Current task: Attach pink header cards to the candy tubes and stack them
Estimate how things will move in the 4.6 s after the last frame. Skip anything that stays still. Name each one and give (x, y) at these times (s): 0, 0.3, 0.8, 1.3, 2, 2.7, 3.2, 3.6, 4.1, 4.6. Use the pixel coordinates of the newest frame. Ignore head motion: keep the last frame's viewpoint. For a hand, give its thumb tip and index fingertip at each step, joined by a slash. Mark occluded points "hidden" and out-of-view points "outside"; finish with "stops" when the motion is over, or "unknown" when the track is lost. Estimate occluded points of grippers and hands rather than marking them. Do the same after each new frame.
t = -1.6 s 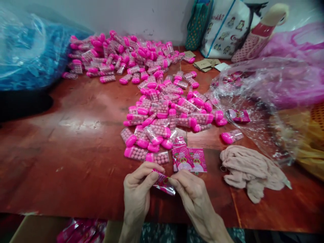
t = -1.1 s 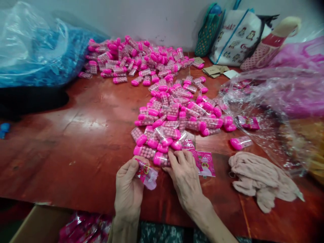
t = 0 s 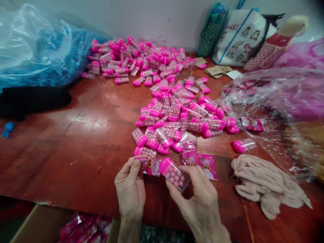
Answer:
pink printed label sleeve: (149, 166) (147, 170) (148, 162) (159, 155) (168, 157) (160, 152) (160, 157) (169, 155) (163, 152) (162, 151)
pink-capped candy tube: (174, 175) (168, 182) (170, 178) (183, 178) (189, 178) (181, 170) (179, 173) (185, 173) (175, 168) (172, 170)
left hand: (139, 161)/(137, 160) (139, 160)/(137, 161) (152, 161)/(141, 152) (169, 161)/(170, 155) (184, 167)/(183, 159) (168, 160)/(171, 159) (175, 166)/(181, 162) (174, 164)/(181, 166) (170, 161)/(180, 159) (169, 159)/(177, 160)
right hand: (174, 179)/(176, 174) (169, 188)/(173, 179) (170, 183)/(173, 174) (180, 182)/(188, 174) (187, 182)/(195, 173) (182, 179)/(187, 164) (176, 183)/(185, 169) (179, 179)/(190, 166) (177, 183)/(183, 166) (174, 185)/(182, 170)

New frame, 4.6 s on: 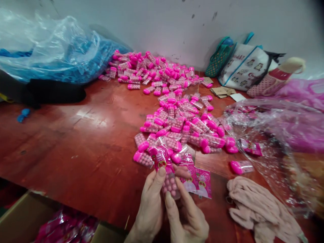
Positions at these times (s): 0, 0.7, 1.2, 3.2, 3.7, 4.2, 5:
pink printed label sleeve: (161, 159) (153, 163) (160, 161) hidden hidden hidden hidden
pink-capped candy tube: (169, 180) (161, 181) (165, 173) hidden hidden hidden hidden
left hand: (167, 168)/(175, 171) (165, 168)/(172, 171) (162, 165)/(174, 166) (214, 207)/(221, 205) (249, 210)/(249, 198) (251, 215)/(259, 215) (183, 185)/(188, 181)
right hand: (169, 195)/(179, 181) (164, 197)/(170, 181) (165, 188)/(171, 174) unknown

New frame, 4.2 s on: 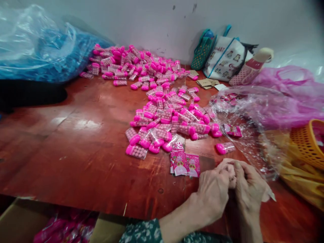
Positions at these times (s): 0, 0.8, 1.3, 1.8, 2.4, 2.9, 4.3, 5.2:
pink printed label sleeve: (179, 163) (180, 160) (183, 164) (177, 171) (174, 167) (175, 169) (175, 171) (144, 159)
left hand: (230, 184)/(237, 183) (174, 170)/(179, 166) (182, 166)/(179, 158) (181, 165)/(177, 167) (174, 161)/(168, 152) (175, 163)/(170, 159) (171, 163)/(171, 169) (138, 150)/(137, 152)
right hand: (238, 164)/(233, 163) (191, 159)/(185, 158) (187, 165)/(186, 163) (182, 169)/(178, 173) (182, 167)/(178, 171) (182, 167)/(177, 171) (182, 166)/(182, 181) (158, 131)/(158, 130)

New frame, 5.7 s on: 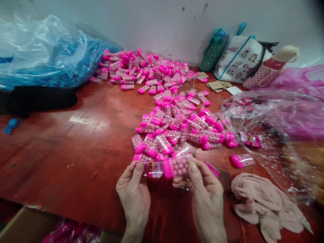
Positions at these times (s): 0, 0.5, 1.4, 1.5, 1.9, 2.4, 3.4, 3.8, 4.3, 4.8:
pink printed label sleeve: (152, 168) (153, 170) (157, 168) (156, 168) (149, 160) (152, 156) (149, 157) (150, 157) (148, 158) (154, 158)
pink-capped candy tube: (178, 167) (178, 172) (181, 170) (179, 170) (173, 169) (169, 170) (163, 175) (163, 174) (159, 174) (164, 173)
left hand: (141, 163)/(139, 164) (146, 165)/(142, 164) (165, 171)/(161, 167) (164, 169)/(160, 165) (157, 163)/(143, 149) (160, 165)/(157, 165) (156, 166)/(161, 167) (157, 167)/(162, 167) (155, 162)/(160, 164) (165, 168)/(164, 170)
right hand: (192, 166)/(187, 165) (189, 166)/(183, 166) (189, 169)/(190, 164) (187, 169)/(186, 166) (179, 170)/(181, 169) (171, 176)/(176, 176) (164, 185)/(166, 188) (165, 183)/(166, 189) (161, 185)/(162, 191) (164, 181)/(165, 188)

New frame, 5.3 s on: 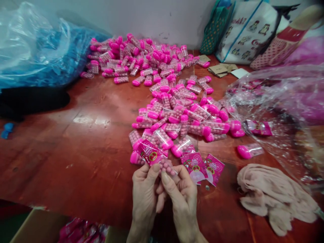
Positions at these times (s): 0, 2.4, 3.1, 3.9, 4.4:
pink printed label sleeve: (194, 167) (194, 167) (197, 165) (202, 183) (195, 190)
beige cloth: (274, 195) (281, 194) (275, 195) stops
left hand: (161, 162)/(163, 167) (158, 188)/(158, 175) (192, 174)/(191, 161) (202, 182)/(200, 171) (200, 179)/(195, 183)
right hand: (166, 172)/(168, 179) (266, 188)/(262, 181) (205, 167)/(204, 173) (207, 183)/(206, 193) (194, 187)/(200, 207)

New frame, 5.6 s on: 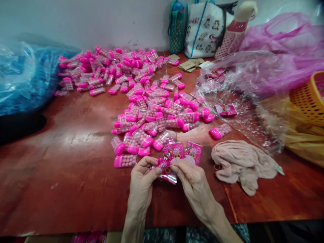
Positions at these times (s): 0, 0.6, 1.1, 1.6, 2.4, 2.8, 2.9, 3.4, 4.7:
pink printed label sleeve: (166, 171) (162, 175) (138, 163) (131, 160) (133, 159) (136, 161) (136, 160) (132, 152) (133, 151)
pink-capped candy tube: (163, 141) (163, 141) (160, 139) (163, 141) (160, 156) (159, 161) (159, 160) (158, 161) (154, 162)
left hand: (163, 166)/(157, 163) (156, 167)/(156, 172) (131, 163)/(127, 160) (125, 161)/(121, 159) (129, 160)/(124, 161) (132, 158)/(125, 155) (132, 157)/(124, 152) (144, 157)/(146, 154) (141, 154)/(150, 150)
right hand: (173, 167)/(170, 176) (169, 167)/(177, 186) (158, 143)/(159, 132) (158, 139)/(170, 137) (156, 152)/(170, 151) (155, 155)/(166, 153) (155, 156)/(166, 153) (153, 163)/(161, 158) (150, 164)/(153, 168)

